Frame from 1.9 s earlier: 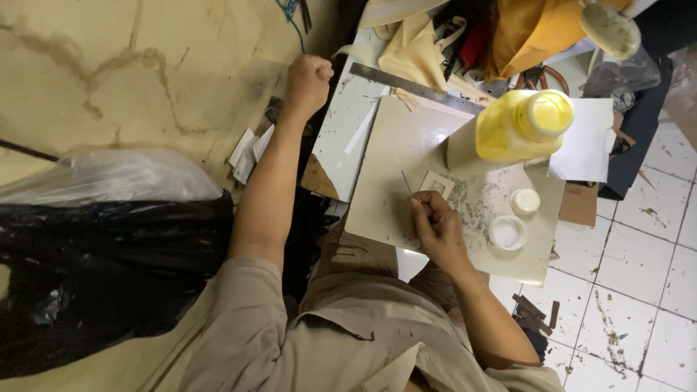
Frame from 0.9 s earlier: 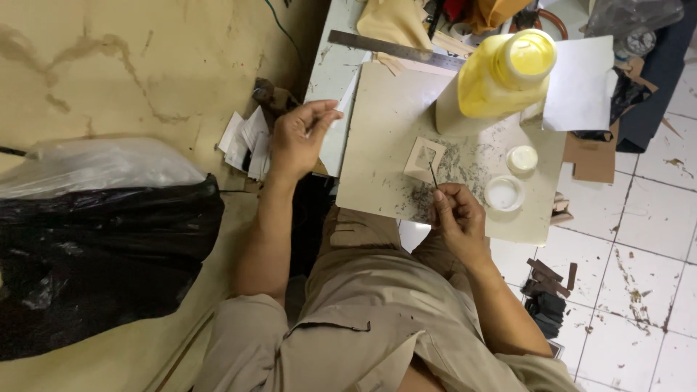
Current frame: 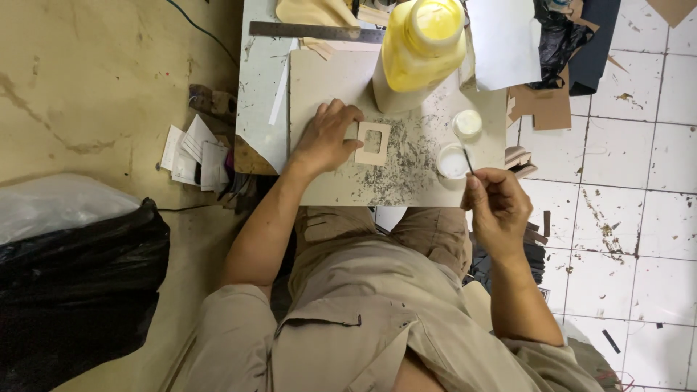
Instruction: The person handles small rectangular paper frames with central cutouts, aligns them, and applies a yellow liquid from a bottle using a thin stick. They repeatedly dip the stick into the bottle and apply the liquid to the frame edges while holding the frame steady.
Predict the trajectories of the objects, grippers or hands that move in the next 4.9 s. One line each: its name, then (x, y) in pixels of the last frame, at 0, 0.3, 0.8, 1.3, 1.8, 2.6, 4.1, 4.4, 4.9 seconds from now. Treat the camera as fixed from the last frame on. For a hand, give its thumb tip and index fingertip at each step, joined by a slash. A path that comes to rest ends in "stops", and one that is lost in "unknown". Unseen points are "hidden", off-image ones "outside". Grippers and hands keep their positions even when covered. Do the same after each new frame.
small tan paper frame with cutout: (372, 143) (369, 144) (379, 152) (368, 144) (363, 130) (367, 117) (359, 121) (362, 120) (371, 123)
thin dark applicator stick: (467, 159) (445, 149) (424, 123) (434, 116) (529, 35) (428, 21) hidden (479, 9) (493, 23)
left hand: (357, 146)/(361, 121) (359, 147)/(356, 139) (353, 157)/(350, 148) (351, 143)/(359, 144) (340, 132)/(344, 142) (346, 118)/(351, 129) (338, 118)/(343, 135) (340, 117)/(345, 133) (348, 117)/(353, 133)
right hand: (471, 178)/(470, 175) (448, 170)/(444, 169) (427, 150)/(422, 148) (435, 144)/(430, 142) (561, 52)/(553, 41) outside/(468, 13) (458, 8)/(461, 18) outside (543, 13)/(541, 24)

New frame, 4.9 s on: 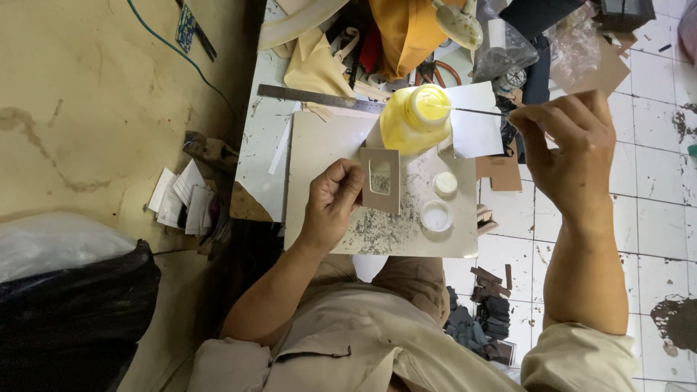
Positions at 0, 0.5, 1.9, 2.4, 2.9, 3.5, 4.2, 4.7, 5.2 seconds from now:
small tan paper frame with cutout: (380, 180) (382, 177) (402, 202) (403, 206) (402, 208) (402, 210) (401, 213) (403, 218) (395, 201)
thin dark applicator stick: (477, 111) (475, 112) (428, 195) (433, 198) (433, 200) (429, 207) (431, 206) (413, 215) (431, 204)
left hand: (360, 174)/(363, 187) (364, 173)/(366, 187) (387, 182)/(392, 198) (386, 187)/(389, 205) (384, 189)/(388, 206) (384, 190)/(388, 206) (384, 195)/(389, 209) (387, 197)/(393, 210) (373, 185)/(376, 199)
right hand: (514, 108)/(513, 116) (513, 116)/(510, 123) (436, 190)/(431, 195) (440, 195)/(437, 197) (442, 197)/(441, 200) (437, 203)/(437, 207) (436, 206)/(435, 207) (432, 209)/(432, 212) (443, 203)/(440, 207)

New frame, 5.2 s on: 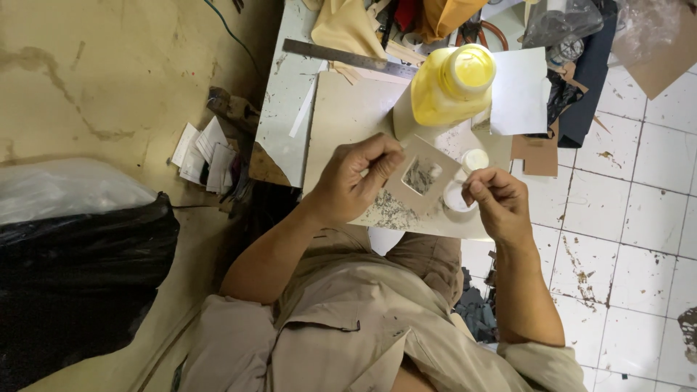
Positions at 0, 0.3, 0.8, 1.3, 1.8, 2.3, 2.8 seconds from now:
small tan paper frame with cutout: (421, 175) (422, 172) (420, 167) (413, 176) (423, 198) (426, 205) (426, 207)
thin dark applicator stick: (458, 182) (473, 173) (444, 166) (468, 190) (417, 185) (418, 190) (428, 202)
left hand: (399, 156)/(400, 172) (401, 150)/(398, 166) (379, 160)/(389, 164) (391, 167)/(394, 174) (403, 176)/(408, 184) (404, 182)/(410, 190) (404, 184)/(409, 193)
right hand: (473, 182)/(469, 186) (505, 176)/(496, 181) (469, 168)/(463, 170) (490, 177)/(483, 180) (449, 180)/(445, 183) (449, 185)/(445, 188) (452, 192)/(450, 192)

